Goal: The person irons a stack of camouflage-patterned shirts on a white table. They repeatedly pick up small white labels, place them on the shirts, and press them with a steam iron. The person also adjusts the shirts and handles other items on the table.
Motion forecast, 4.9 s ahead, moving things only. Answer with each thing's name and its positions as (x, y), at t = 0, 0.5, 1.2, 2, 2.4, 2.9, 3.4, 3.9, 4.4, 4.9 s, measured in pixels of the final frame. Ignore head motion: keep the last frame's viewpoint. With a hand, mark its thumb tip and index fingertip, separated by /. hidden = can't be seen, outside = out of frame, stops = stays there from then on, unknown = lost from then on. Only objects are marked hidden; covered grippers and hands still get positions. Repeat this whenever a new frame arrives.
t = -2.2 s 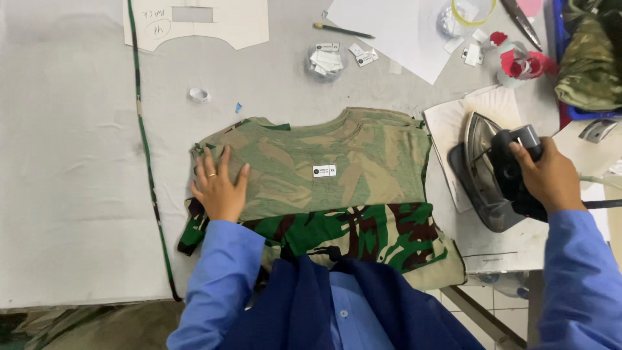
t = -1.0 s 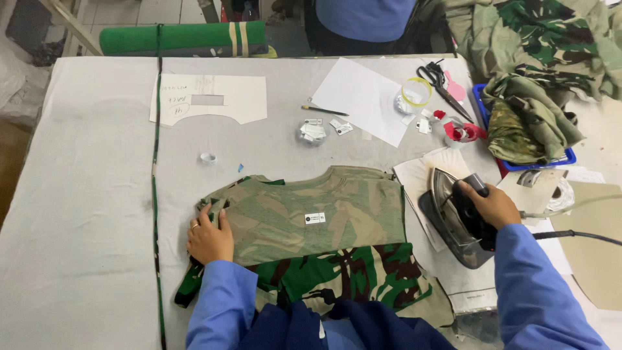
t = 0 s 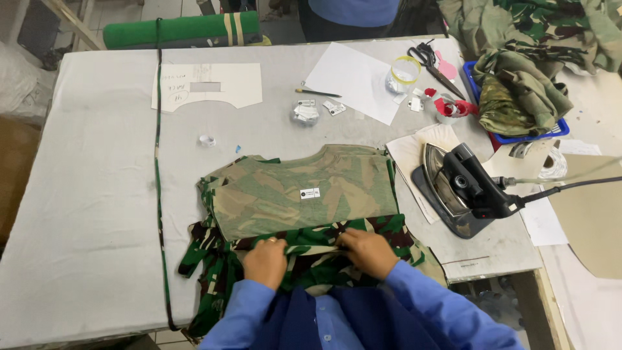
camouflage shirt panel: (317, 243) (307, 198) (306, 192) stops
small white label: hidden hidden hidden hidden hidden hidden (309, 107) (295, 194) (288, 164) (293, 198)
left hand: (277, 256)/(282, 253) (235, 168)/(241, 176) (242, 175)/(242, 177) (292, 196)/(284, 174) (292, 196)/(284, 175) (293, 197)/(284, 175) (293, 196)/(283, 176) (293, 193)/(296, 195) (292, 170)/(286, 164) (294, 198)/(294, 196)
right hand: (346, 251)/(340, 244) (356, 161)/(362, 159) (364, 154)/(366, 153) (321, 125)/(322, 122) (310, 116)/(310, 110) (312, 114)/(309, 112) (311, 106)/(311, 105) (315, 193)/(316, 188) (357, 153)/(358, 146) (350, 143)/(355, 134)

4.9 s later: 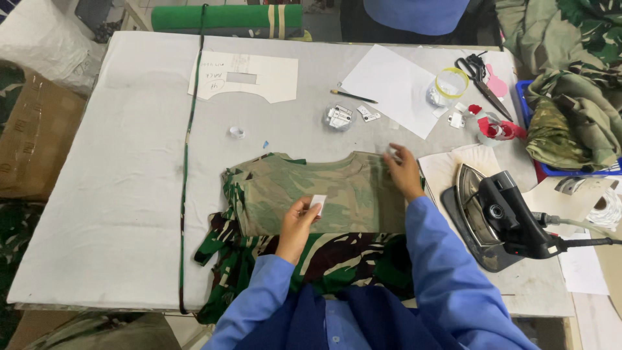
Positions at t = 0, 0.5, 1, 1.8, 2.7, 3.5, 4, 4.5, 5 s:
black steam iron: (498, 211) (498, 211) (498, 211) (498, 211) (498, 211) (498, 211) (496, 208) (327, 193) (467, 200)
small white label: (318, 204) (337, 213) (346, 198) (337, 208) (331, 199) stops
left hand: (319, 205)/(319, 202) (337, 217)/(344, 205) (338, 197)/(326, 178) (330, 206)/(320, 180) (320, 204)/(289, 174) (278, 187)/(260, 172) (251, 184)/(234, 181) stops
right hand: (384, 154)/(390, 144) (334, 218)/(335, 195) (355, 193)/(354, 193) (338, 207)/(339, 201) (341, 203)/(360, 187) (484, 177)/(507, 167) (493, 186)/(519, 203) (302, 201)/(325, 187) (454, 174)/(476, 189)

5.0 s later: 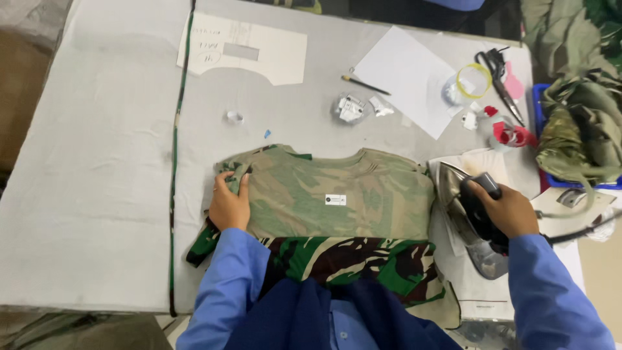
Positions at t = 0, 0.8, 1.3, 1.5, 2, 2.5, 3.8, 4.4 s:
black steam iron: (476, 209) (502, 222) stops
camouflage shirt panel: (345, 261) (333, 261) (330, 248) (334, 204) (336, 203) (331, 202) stops
small white label: hidden hidden hidden hidden hidden (350, 104) (335, 199) (335, 198)
left hand: (247, 176)/(231, 175) (330, 280)/(326, 272) (270, 246)/(272, 240) (265, 184)/(260, 181) (268, 171)/(259, 173) (307, 195)/(297, 171) (320, 201)/(289, 175) (325, 203)/(293, 171)
right hand: (470, 184)/(488, 200) (340, 275)/(343, 276) (394, 252)/(395, 242) (405, 188)/(405, 180) (399, 171)/(407, 173) (359, 109)/(359, 105) (344, 203)/(360, 197) (344, 203)/(362, 199)

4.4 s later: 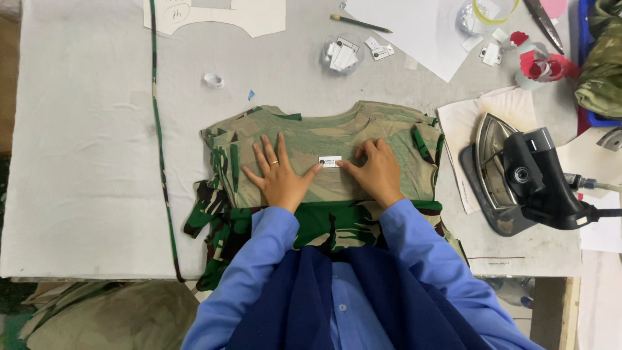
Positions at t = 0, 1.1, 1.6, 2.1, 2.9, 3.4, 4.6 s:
black steam iron: (525, 175) (314, 163) (512, 170) (533, 178) stops
camouflage shirt panel: (336, 225) (336, 225) (336, 225) (336, 225) (329, 224) (333, 164) (325, 165)
left hand: (318, 168)/(280, 135) (231, 147)/(217, 144) (235, 146)/(218, 144) (300, 195)/(287, 182) (271, 238)/(276, 236) (260, 141)/(253, 143) (270, 142)/(243, 120)
right hand: (339, 166)/(360, 160) (284, 176)/(310, 157) (509, 136)/(532, 159) (344, 243)/(345, 220) (385, 242)/(376, 234) (402, 132)/(410, 126) (341, 64)/(344, 49)

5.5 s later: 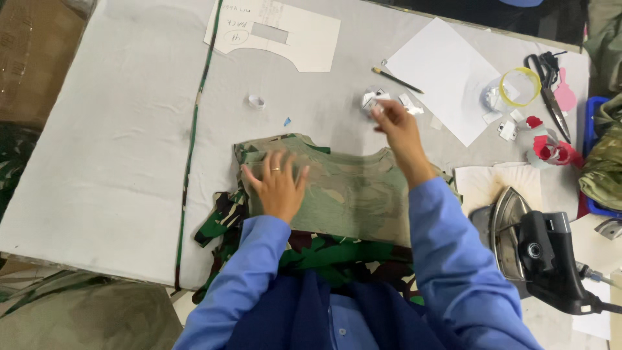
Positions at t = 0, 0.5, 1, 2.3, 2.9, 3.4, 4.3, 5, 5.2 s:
black steam iron: (539, 251) (539, 251) (539, 251) (532, 246) (526, 241) (345, 194) (539, 253) stops
camouflage shirt panel: (345, 259) (345, 259) (345, 259) (345, 259) (345, 259) (345, 259) (345, 259) (341, 253) (353, 204)
small white label: (375, 105) (361, 228) (351, 195) (353, 195) (353, 195) (353, 195) (353, 195) (353, 195) hidden
left hand: (306, 168)/(293, 158) (361, 232)/(347, 234) (341, 201)/(318, 173) (294, 179)/(277, 159) (274, 171)/(261, 158) (259, 168)/(262, 161) (327, 234)/(327, 222) (274, 248)/(275, 236) (283, 173)/(276, 170)
right hand: (372, 110)/(373, 105) (365, 228)/(361, 216) (358, 201)/(368, 201) (541, 221)/(564, 211) (533, 214)/(549, 245) (322, 202)/(350, 192) (364, 268)/(373, 248) (410, 275)/(410, 261) (431, 198)/(433, 189)

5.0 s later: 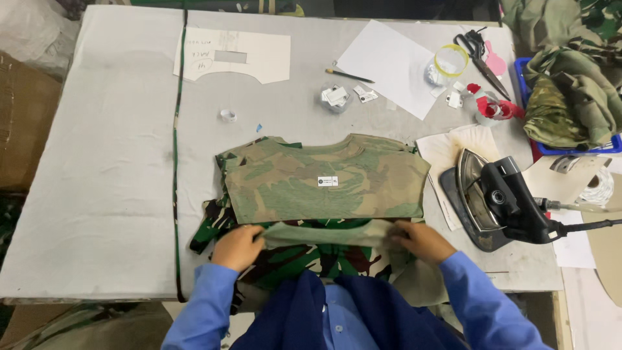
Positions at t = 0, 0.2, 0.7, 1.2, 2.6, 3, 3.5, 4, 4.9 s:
camouflage shirt panel: (328, 236) (330, 189) stops
left hand: (263, 240)/(264, 231) (259, 170)/(253, 170) (266, 160)/(255, 161) (280, 169)/(262, 151) (330, 189)/(326, 173) (322, 186)/(292, 162) (337, 190)/(329, 189) (318, 182)/(302, 169) (321, 188)/(293, 160)
right hand: (393, 241)/(391, 229) (396, 168)/(396, 161) (384, 157)/(399, 146) (365, 110)/(369, 97) (336, 187)/(338, 182) (342, 184)/(360, 178) (338, 183)/(339, 182) (336, 183)/(341, 176) (338, 186)/(359, 181)

